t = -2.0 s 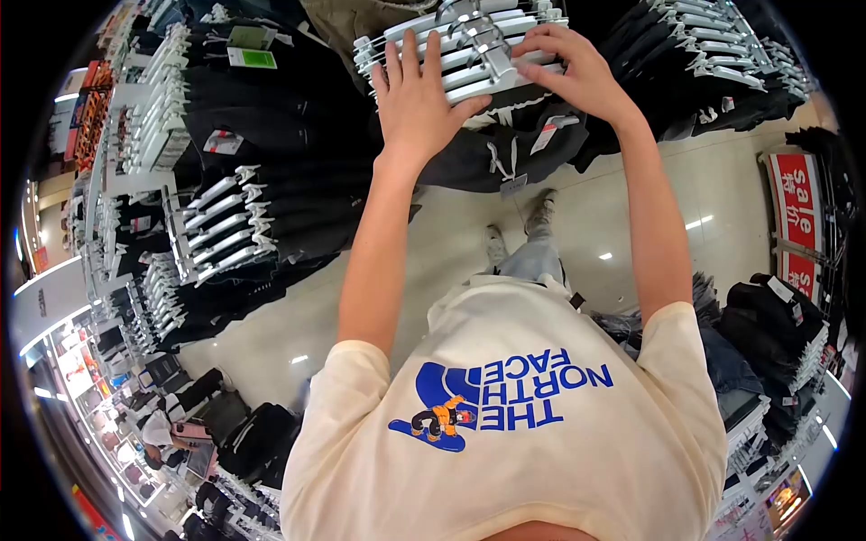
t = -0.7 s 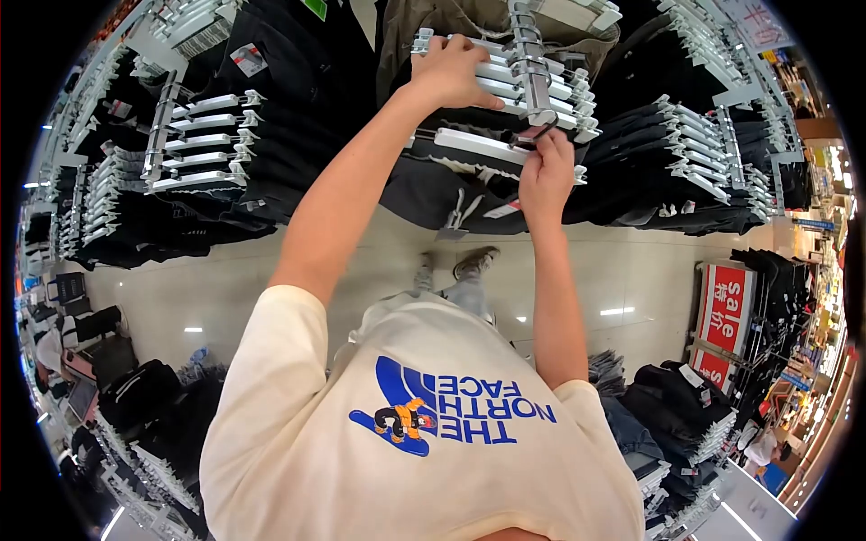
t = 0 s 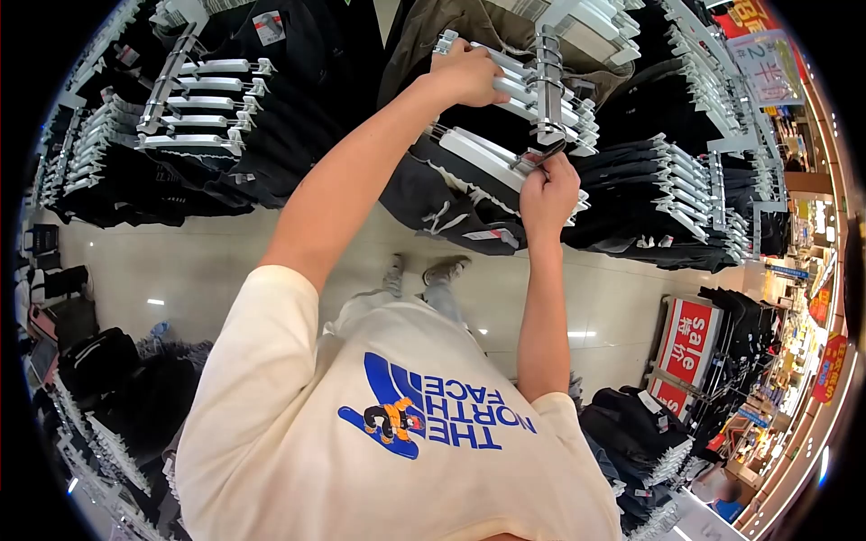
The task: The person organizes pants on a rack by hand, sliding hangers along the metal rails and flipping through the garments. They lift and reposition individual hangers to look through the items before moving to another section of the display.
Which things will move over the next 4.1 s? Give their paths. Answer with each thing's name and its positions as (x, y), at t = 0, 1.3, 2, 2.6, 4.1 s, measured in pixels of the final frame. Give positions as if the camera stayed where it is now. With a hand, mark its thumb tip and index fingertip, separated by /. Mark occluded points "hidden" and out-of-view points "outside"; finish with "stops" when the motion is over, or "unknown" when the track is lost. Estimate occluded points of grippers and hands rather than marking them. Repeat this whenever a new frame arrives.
dark gray drawstring pants on white hanger: (457, 200) (457, 203) (456, 203) (472, 189) (472, 189)
black pants on white clip hanger: (498, 154) (490, 137) (492, 130) (495, 152) (495, 152)
black pants on white clip hanger: (511, 107) (494, 117) (495, 109) (499, 129) (503, 141)
black pants on white clip hanger: (514, 89) (513, 88) (515, 85) (504, 111) (505, 123)
left hand: (505, 103)/(496, 75) (496, 80)/(487, 75) (471, 76)/(487, 66) (480, 83)/(490, 73) (487, 89)/(487, 66)
right hand: (540, 170)/(529, 162) (537, 138)/(542, 117) (537, 146)/(557, 114) (533, 143)/(551, 115) (533, 124)/(555, 91)

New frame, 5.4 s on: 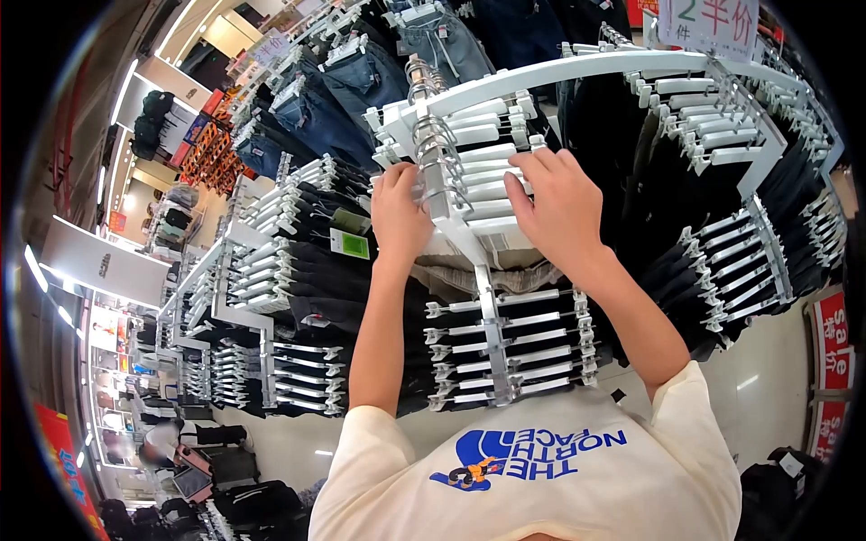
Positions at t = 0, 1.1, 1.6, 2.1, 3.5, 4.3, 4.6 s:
left hand: (423, 198)/(419, 169) (427, 193)/(414, 185) (428, 193)/(417, 182) (430, 196)/(420, 185) (433, 195)/(430, 184) (430, 203)/(431, 188) (432, 207)/(439, 189)
right hand: (513, 179)/(515, 162) (493, 178)/(493, 156) (495, 176)/(496, 154) (507, 173)/(508, 156) (497, 168)/(504, 158) (498, 170)/(509, 174) (498, 170)/(509, 171)

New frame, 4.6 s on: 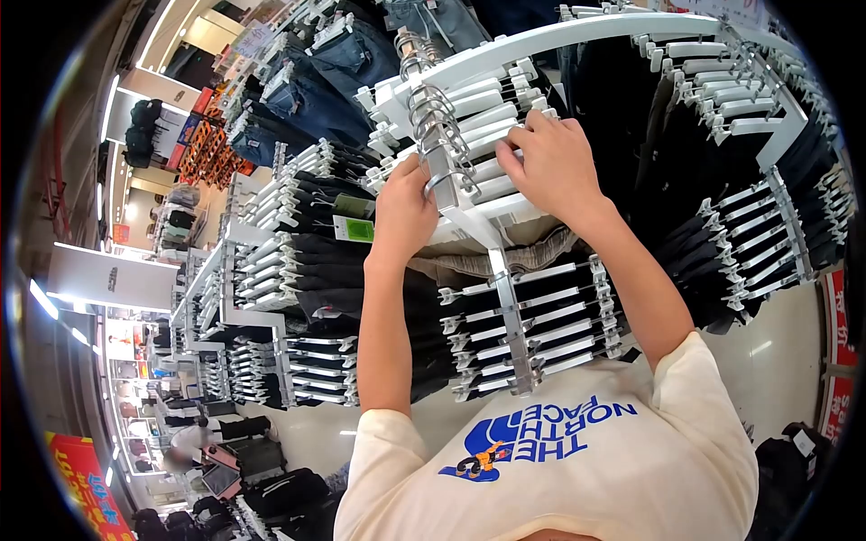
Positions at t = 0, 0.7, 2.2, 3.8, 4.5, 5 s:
bunch of khaki and dark pants on hangers: (476, 189) (478, 181) (472, 171) (508, 155) (504, 170) (504, 170)
left hand: (437, 189)/(443, 169) (449, 179)/(432, 148) (449, 192)/(446, 186) (449, 200)/(446, 190) (454, 229)/(448, 205) (513, 348)/(499, 319)
right hand: (506, 145)/(518, 145) (490, 156)/(507, 138) (523, 206)/(531, 193) (572, 469)/(578, 465) (621, 453)/(624, 449) (589, 472)/(589, 470)

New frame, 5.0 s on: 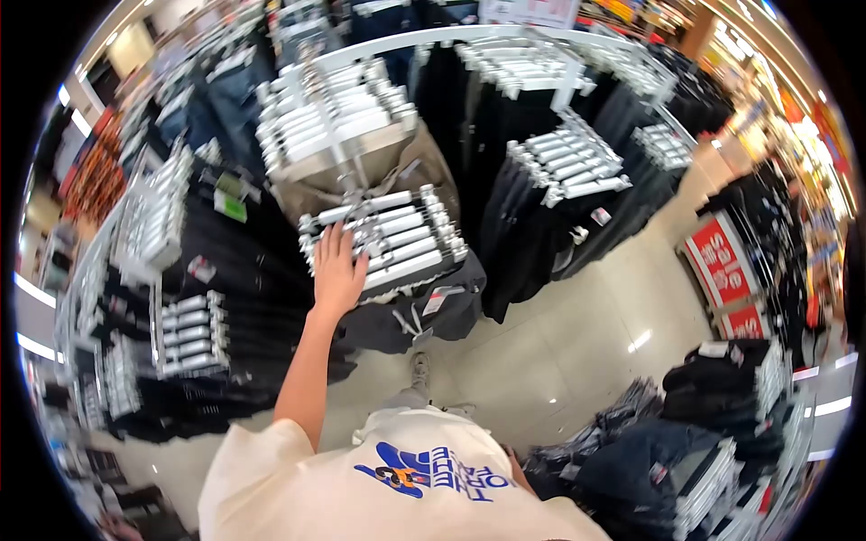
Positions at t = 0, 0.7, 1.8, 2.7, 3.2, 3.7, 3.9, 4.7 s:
left hand: (363, 256)/(348, 231) (365, 253)/(349, 230) (215, 402)/(213, 396) (162, 318)/(162, 317) (166, 323)/(166, 314) (169, 320)/(163, 301) (166, 320)/(163, 306) (172, 327)/(165, 308)
right hand: (490, 444)/(489, 445) (490, 437)/(492, 439) (289, 361)/(285, 356) (195, 327)/(194, 309) (191, 318)/(195, 304) (190, 311)/(187, 283) (189, 311)/(189, 286) (188, 313)/(187, 303)

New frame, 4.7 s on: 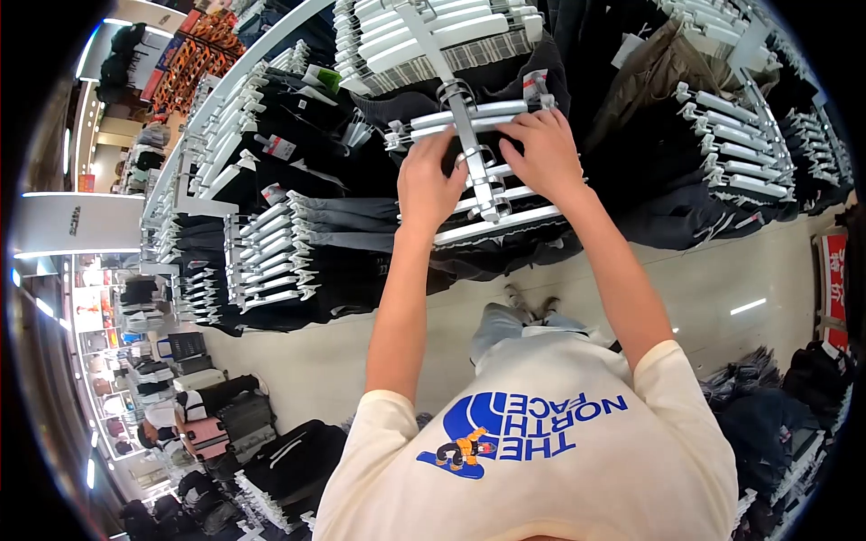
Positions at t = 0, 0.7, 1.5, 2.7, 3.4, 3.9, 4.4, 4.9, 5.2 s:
charcoal drawstring pants on white hanger: (501, 241) (501, 241) (501, 241) (501, 241) (512, 227) (515, 214) (505, 225) stops
dark pants on white clip hanger: (490, 199) (490, 199) (490, 199) (483, 183) (468, 170) (479, 168) stops
dark pants on white clip hanger: (484, 173) (484, 173) (486, 144) (473, 143) stops
left hand: (462, 163)/(454, 130) (463, 167)/(457, 164) (462, 161)/(457, 152) (467, 169)/(458, 170) (500, 214)/(480, 214) (498, 188)/(475, 186) (497, 194)/(480, 187) (497, 194)/(478, 192) (496, 193)/(476, 193)
right hand: (508, 144)/(504, 130) (496, 138)/(513, 149) (499, 136)/(503, 135) (484, 155)/(488, 151) (477, 148)/(494, 147) (509, 168)/(508, 148) stops

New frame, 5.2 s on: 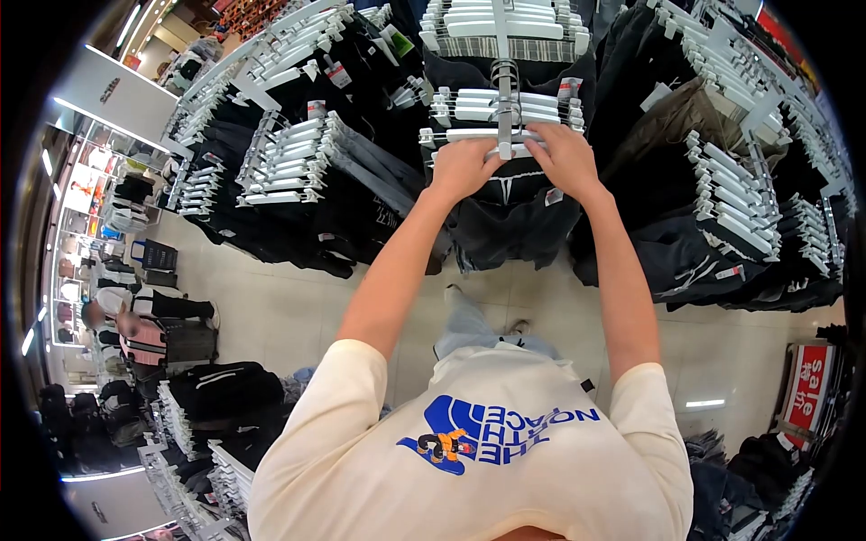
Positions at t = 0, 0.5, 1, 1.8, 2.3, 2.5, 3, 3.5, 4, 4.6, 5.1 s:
charcoal drawstring pants on white hanger: (507, 200) (509, 200) (507, 193) (498, 178) stops
bunch of striped-waistband dark pants on hangers: (503, 30) (503, 30) (503, 30) (522, 14) (515, 17) (511, 14) (508, 17) (507, 19) (508, 15) (499, 30) (496, 30)
left hand: (512, 156)/(494, 155) (513, 157)/(493, 158) (490, 142)/(492, 134) (482, 1)/outside (482, 8)/outside (482, 8)/outside (486, 11)/(486, 5) (486, 11)/(487, 5) (485, 8)/(487, 3) (439, 18)/(451, 13) (443, 17)/(453, 5)
right hand: (529, 143)/(532, 129) (531, 142)/(534, 129) (530, 145)/(533, 134) (563, 31)/(569, 15) (546, 20)/(549, 12) (542, 13)/(544, 3) (539, 15)/(536, 8) (541, 19)/(538, 12) (539, 17)/(538, 9) (531, 18)/(536, 12) (529, 22)/(536, 25)

